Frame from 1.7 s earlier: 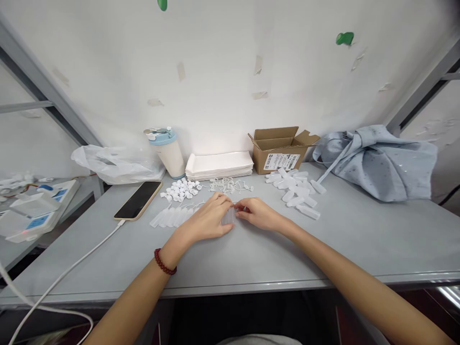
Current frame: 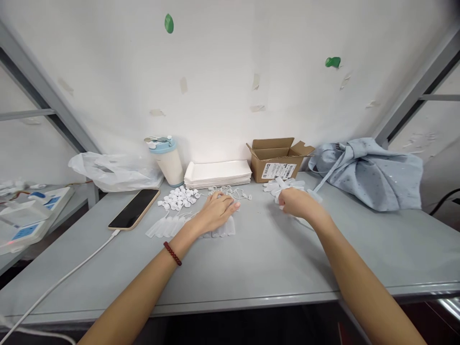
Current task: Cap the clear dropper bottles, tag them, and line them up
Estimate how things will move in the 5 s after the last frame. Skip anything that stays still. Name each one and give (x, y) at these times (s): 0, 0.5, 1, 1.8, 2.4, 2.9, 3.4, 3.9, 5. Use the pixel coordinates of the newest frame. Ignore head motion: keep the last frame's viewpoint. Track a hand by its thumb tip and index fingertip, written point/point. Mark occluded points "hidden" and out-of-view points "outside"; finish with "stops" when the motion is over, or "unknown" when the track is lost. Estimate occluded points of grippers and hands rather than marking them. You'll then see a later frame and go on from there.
clear dropper bottle: (281, 205) (252, 204) (247, 198) (243, 200) (244, 200) (243, 202) (242, 209) (242, 212) (244, 213)
left hand: (239, 204)/(236, 212) (239, 206)/(239, 213) (237, 198)/(245, 201) (239, 206)/(246, 204) (240, 208)/(246, 202) (240, 210)/(244, 198) (243, 218)/(245, 196) (244, 219)/(249, 200) (247, 223)/(248, 205)
right hand: (286, 208)/(281, 210) (251, 206)/(249, 208) (247, 205)/(245, 205) (242, 204)/(241, 197) (241, 203)/(248, 200) (243, 201)/(247, 200) (244, 199)/(237, 203) (239, 207)/(234, 211) (242, 210)/(234, 207)

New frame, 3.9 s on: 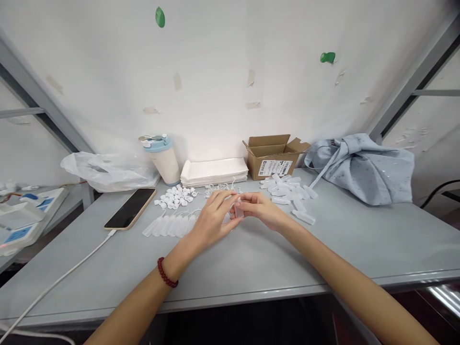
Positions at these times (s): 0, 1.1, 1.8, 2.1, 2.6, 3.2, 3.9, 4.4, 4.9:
clear dropper bottle: (239, 209) (240, 211) (235, 222) stops
clear dropper bottle: hidden hidden hidden hidden hidden (306, 218) (262, 209) (261, 210) (246, 200)
thin dropper tip cap: hidden hidden hidden hidden hidden hidden hidden (218, 197) (214, 187)
left hand: (240, 216)/(245, 197) (243, 220)/(244, 202) (240, 232)/(240, 215) (238, 230)/(239, 216) (236, 231)/(241, 216) (237, 220)/(239, 206) (217, 198)/(224, 200) (213, 201)/(224, 201) (214, 190)/(217, 187)
right hand: (235, 204)/(231, 208) (238, 207)/(231, 205) (250, 194)/(248, 201) (254, 194)/(252, 199) (254, 193)/(254, 199) (302, 216)/(302, 209) (269, 213)/(267, 215) (266, 216)/(264, 213) (246, 205)/(246, 204)

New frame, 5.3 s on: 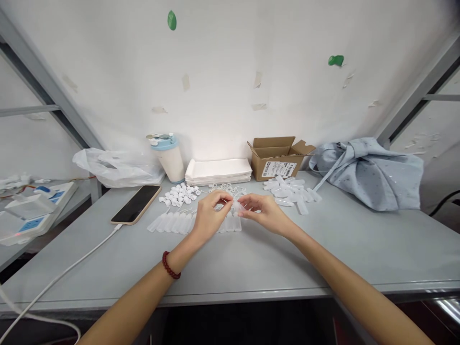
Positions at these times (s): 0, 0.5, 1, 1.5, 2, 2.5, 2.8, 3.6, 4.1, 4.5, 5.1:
clear dropper bottle: (238, 206) (239, 204) (241, 201) (243, 207) (245, 220) stops
clear dropper bottle: hidden hidden hidden hidden hidden hidden hidden hidden (278, 192) (279, 197) (248, 193)
thin dropper tip cap: (232, 198) (236, 195) (241, 191) hidden hidden hidden hidden hidden hidden hidden hidden
left hand: (232, 201)/(233, 201) (233, 205)/(240, 202) (234, 207)/(243, 204) (245, 216)/(248, 198) (246, 227)/(250, 211) (245, 229)/(249, 215) (246, 229)/(248, 215) (241, 215)/(241, 206) (207, 196)/(213, 194) (210, 195)/(213, 195) (224, 192)/(223, 191)
right hand: (238, 213)/(237, 205) (239, 211)/(236, 198) (240, 205)/(241, 198) (240, 205)/(243, 200) (246, 211)/(247, 218) (247, 214)/(249, 223) (247, 215)/(247, 222) (251, 208)/(251, 215) (285, 196)/(279, 194) (281, 205)/(276, 201) (253, 198)/(259, 196)

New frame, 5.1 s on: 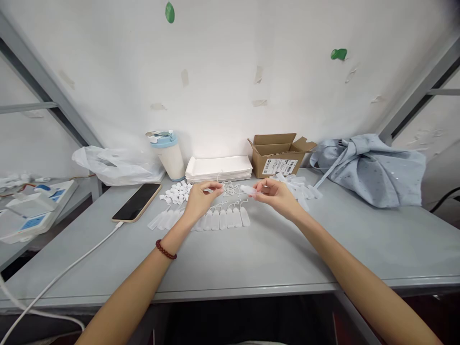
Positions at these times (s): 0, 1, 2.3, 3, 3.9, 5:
clear dropper bottle: (249, 191) (238, 201) (242, 200) (251, 209) (251, 216) (250, 217)
thin dropper tip cap: (221, 186) (236, 195) (242, 190) hidden hidden hidden
left hand: (224, 189)/(224, 189) (235, 199)/(239, 199) (239, 206)/(244, 196) (256, 218)/(257, 200) (255, 224)/(254, 214) (252, 225)/(256, 213)
right hand: (254, 195)/(260, 193) (241, 209)/(245, 196) (241, 203)/(243, 199) (250, 202)/(255, 206) (255, 212)/(256, 218) unknown

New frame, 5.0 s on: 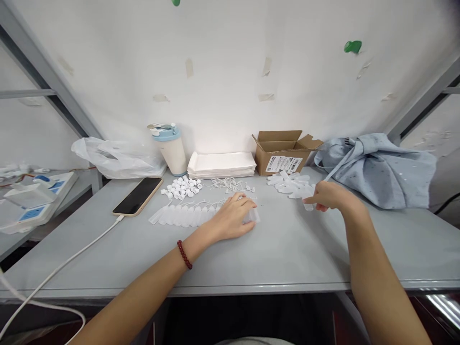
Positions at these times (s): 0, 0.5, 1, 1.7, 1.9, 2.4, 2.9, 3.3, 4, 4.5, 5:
clear dropper bottle: hidden hidden (290, 182) (268, 185) (265, 182) (253, 189) (245, 195) (246, 196) (246, 198) (252, 198) (263, 201)
clear dropper bottle: hidden (312, 204) (308, 207) (322, 232) stops
thin dropper tip cap: hidden hidden hidden (223, 176) (224, 175) (234, 180) (240, 187) (243, 187) (244, 187) hidden hidden
left hand: (255, 222)/(259, 211) (231, 193)/(236, 190) (232, 196)/(234, 192) (222, 188)/(227, 175) (222, 190)/(228, 174) (234, 185)/(232, 183) (238, 191)/(240, 187) (244, 192)/(244, 188) (244, 195)/(244, 188) (252, 208)/(259, 188) (265, 207)/(270, 192)

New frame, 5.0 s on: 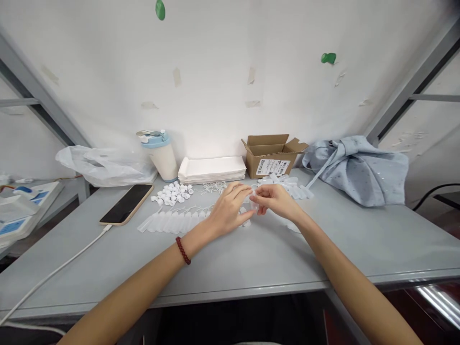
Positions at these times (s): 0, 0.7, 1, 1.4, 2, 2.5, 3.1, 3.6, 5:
clear dropper bottle: (252, 204) (251, 215) stops
clear dropper bottle: hidden hidden hidden hidden (276, 196) (267, 195) (256, 191) (243, 194) (241, 195)
left hand: (253, 210)/(258, 195) (255, 223)/(255, 210) (254, 224)/(254, 212) (253, 225)/(254, 211) (231, 194)/(238, 193) (240, 197)/(243, 195) (237, 187)/(242, 191) (233, 186)/(233, 183) (239, 191)/(241, 191)
right hand: (250, 198)/(254, 202) (256, 214)/(256, 219) (255, 216)/(256, 220) (255, 214)/(257, 219) (281, 198)/(276, 194) (271, 200)/(269, 198) (259, 196)/(258, 194) (247, 198)/(243, 189) (244, 200)/(241, 188)

